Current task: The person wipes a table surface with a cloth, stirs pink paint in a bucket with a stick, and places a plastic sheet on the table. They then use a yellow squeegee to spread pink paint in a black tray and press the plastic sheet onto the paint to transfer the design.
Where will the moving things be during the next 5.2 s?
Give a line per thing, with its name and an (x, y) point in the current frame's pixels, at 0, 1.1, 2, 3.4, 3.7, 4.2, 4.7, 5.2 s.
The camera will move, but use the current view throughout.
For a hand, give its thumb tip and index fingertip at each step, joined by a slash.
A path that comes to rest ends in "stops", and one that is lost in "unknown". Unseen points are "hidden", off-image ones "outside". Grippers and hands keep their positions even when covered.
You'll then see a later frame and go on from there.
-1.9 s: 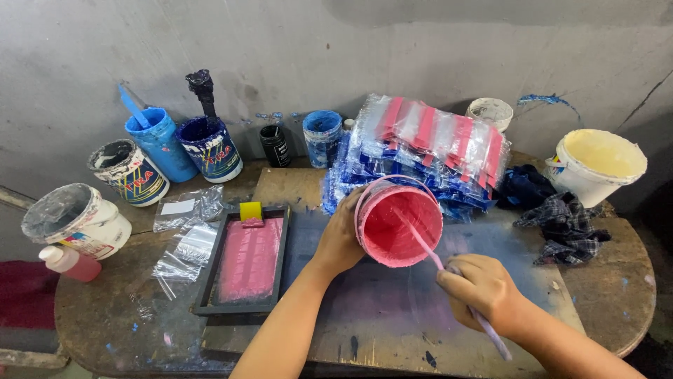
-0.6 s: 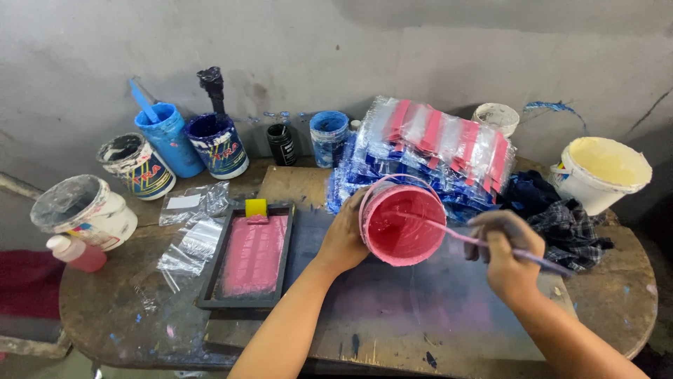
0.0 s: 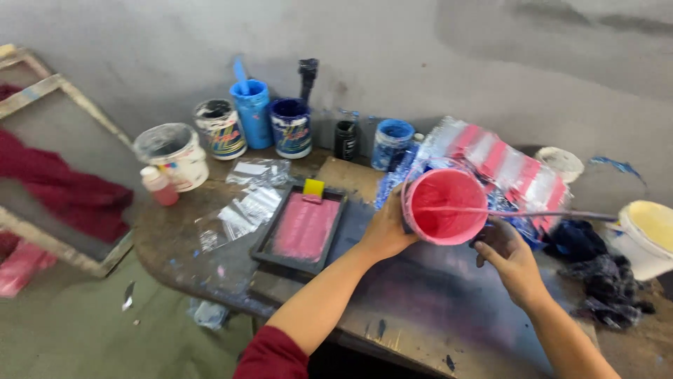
pink paint bucket: (445, 206) (350, 143) stops
paint-coated stirring stick: (510, 214) (398, 114) (389, 116) stops
clear plastic sheet: (237, 219) (237, 219) (237, 219) (255, 177) (314, 193) (429, 243) (440, 273) (434, 275)
left hand: (439, 233)/(414, 180) (348, 172)/(320, 142) (301, 167)/(292, 148) (248, 181)/(246, 146) (282, 189)/(289, 188) (406, 225)/(406, 220) (418, 251)/(428, 238) (410, 263)/(410, 255)
right hand: (476, 244)/(484, 218) (372, 180)/(377, 145) (369, 199)/(371, 197) (264, 184)/(266, 175) (336, 181)/(342, 171) (484, 239)/(480, 218) (513, 262)/(521, 258) (491, 283)/(487, 258)

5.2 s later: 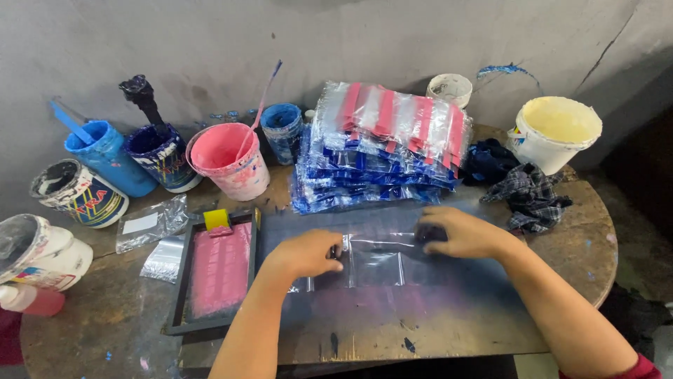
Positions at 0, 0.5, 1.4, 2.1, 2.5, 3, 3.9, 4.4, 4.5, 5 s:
clear plastic sheet: (370, 262) (371, 259) (372, 260) (373, 259) (371, 258) (308, 267) stops
black screen-printing tray: (218, 272) (218, 272) (218, 272) (218, 272) (218, 272) (218, 272) (228, 264) (368, 248) (395, 246) (428, 254)
yellow squeegee: (217, 220) (217, 220) (217, 220) (217, 220) (217, 220) (217, 220) (219, 214) (352, 190) (376, 189) (411, 196)
left hand: (338, 269)/(336, 258) (327, 277)/(326, 258) (327, 275)/(329, 255) (313, 261)/(318, 253) (313, 259)/(318, 251) (188, 262)/(199, 243) (174, 273)/(180, 250) (322, 257)/(321, 233) (352, 256)/(350, 231) (392, 252)/(392, 231)
right hand: (422, 251)/(412, 224) (415, 235)/(413, 209) (436, 243)/(423, 229) (434, 236)/(423, 225) (429, 233)/(420, 224) (398, 221)/(384, 207) (263, 257)/(253, 227) (404, 218)/(401, 208) (431, 213)/(427, 206) (464, 217)/(458, 211)

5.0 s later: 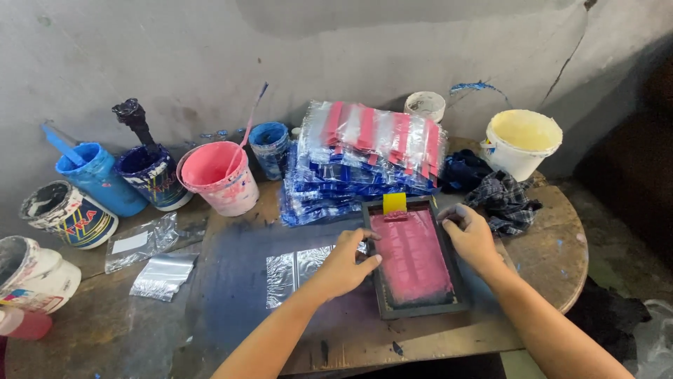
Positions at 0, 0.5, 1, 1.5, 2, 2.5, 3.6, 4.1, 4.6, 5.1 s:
pink paint bucket: (220, 178) (220, 178) (220, 178) (220, 178) (220, 178) (220, 178) (222, 179) (224, 182) (218, 180) (283, 165)
paint-coated stirring stick: (249, 126) (249, 126) (249, 126) (249, 126) (249, 126) (249, 126) (253, 129) (266, 149) (259, 146) (344, 154)
left hand: (377, 256)/(376, 237) (369, 257)/(363, 238) (374, 264)/(379, 247) (368, 257)/(363, 237) (368, 259)/(362, 240) (366, 260)/(362, 243) (248, 206)/(199, 195) (257, 205)/(197, 194) (251, 202)/(205, 200) (316, 199)/(258, 173)
right hand: (444, 221)/(439, 216) (440, 224)/(435, 218) (451, 220)/(444, 218) (440, 225)/(438, 218) (433, 231)/(437, 218) (432, 227)/(442, 206) (251, 207)/(248, 173) (253, 221)/(246, 190) (347, 214)/(331, 200) (421, 181)/(407, 174)

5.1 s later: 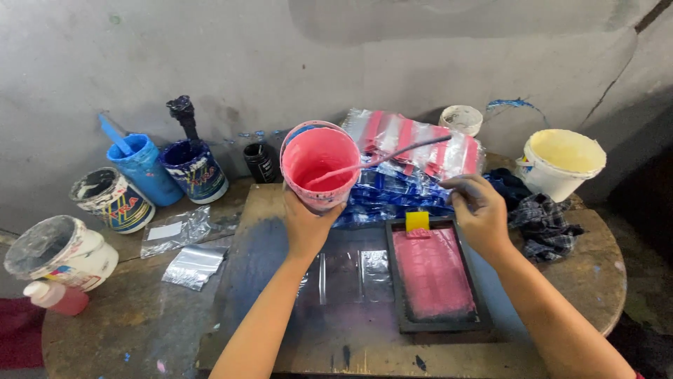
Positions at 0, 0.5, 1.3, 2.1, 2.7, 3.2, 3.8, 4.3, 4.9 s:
pink paint bucket: (320, 167) (332, 175) (342, 187) (356, 213) (361, 218) (362, 211) (364, 219) (366, 219) (313, 180)
paint-coated stirring stick: (379, 161) (387, 183) (397, 208) (431, 237) (445, 228) (445, 215) (453, 222) (430, 231) (347, 183)
left hand: (349, 203)/(294, 173) (356, 208)/(306, 173) (359, 211)/(313, 178) (347, 227)/(321, 190) (350, 228)/(326, 191) (352, 223)/(324, 187) (354, 230)/(328, 192) (353, 228)/(331, 192) (336, 209)/(286, 175)
right hand: (456, 193)/(442, 184) (449, 193)/(437, 184) (429, 220)/(419, 200) (455, 245)/(437, 242) (470, 230)/(449, 232) (469, 213)/(450, 214) (482, 225)/(461, 225) (464, 230)/(446, 228) (447, 218)/(438, 202)

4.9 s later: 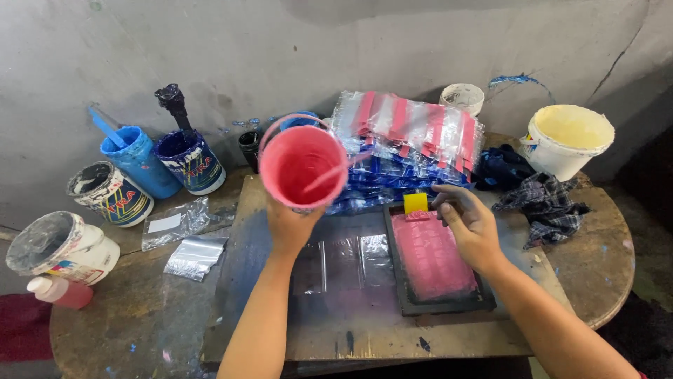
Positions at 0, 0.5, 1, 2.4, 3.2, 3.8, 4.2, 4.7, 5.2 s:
pink paint bucket: (303, 168) (246, 171) (254, 175) stops
paint-coated stirring stick: (339, 171) (280, 121) (288, 128) stops
yellow squeegee: (415, 204) (415, 204) (415, 204) (423, 231) (423, 234) (425, 229) (428, 233) (422, 237) (419, 239)
left hand: (330, 197)/(277, 164) (277, 193)/(222, 186) (273, 204)/(225, 196) (408, 285)/(392, 231) stops
right hand: (444, 204)/(434, 187) (445, 200)/(435, 185) (441, 200)/(426, 190) (435, 242)/(420, 224) (434, 241)/(429, 233) (434, 237)/(428, 223) (436, 240)/(427, 226) (434, 245)/(422, 233) (433, 241)/(423, 239)

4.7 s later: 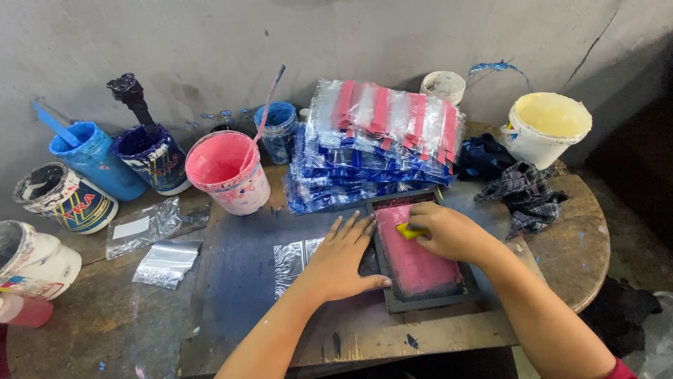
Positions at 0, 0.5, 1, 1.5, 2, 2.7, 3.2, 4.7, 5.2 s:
yellow squeegee: (408, 231) (405, 233) (415, 223) (420, 218) (413, 233) (429, 272) (408, 243) (433, 282) (414, 215)
right hand: (419, 236)/(407, 225) (419, 233)/(408, 232) (424, 228)/(418, 220) (422, 226)/(417, 209) (422, 241)/(410, 229) (443, 278)/(430, 269) (423, 249)/(410, 243) (469, 294)/(429, 278) (429, 218)/(420, 211)

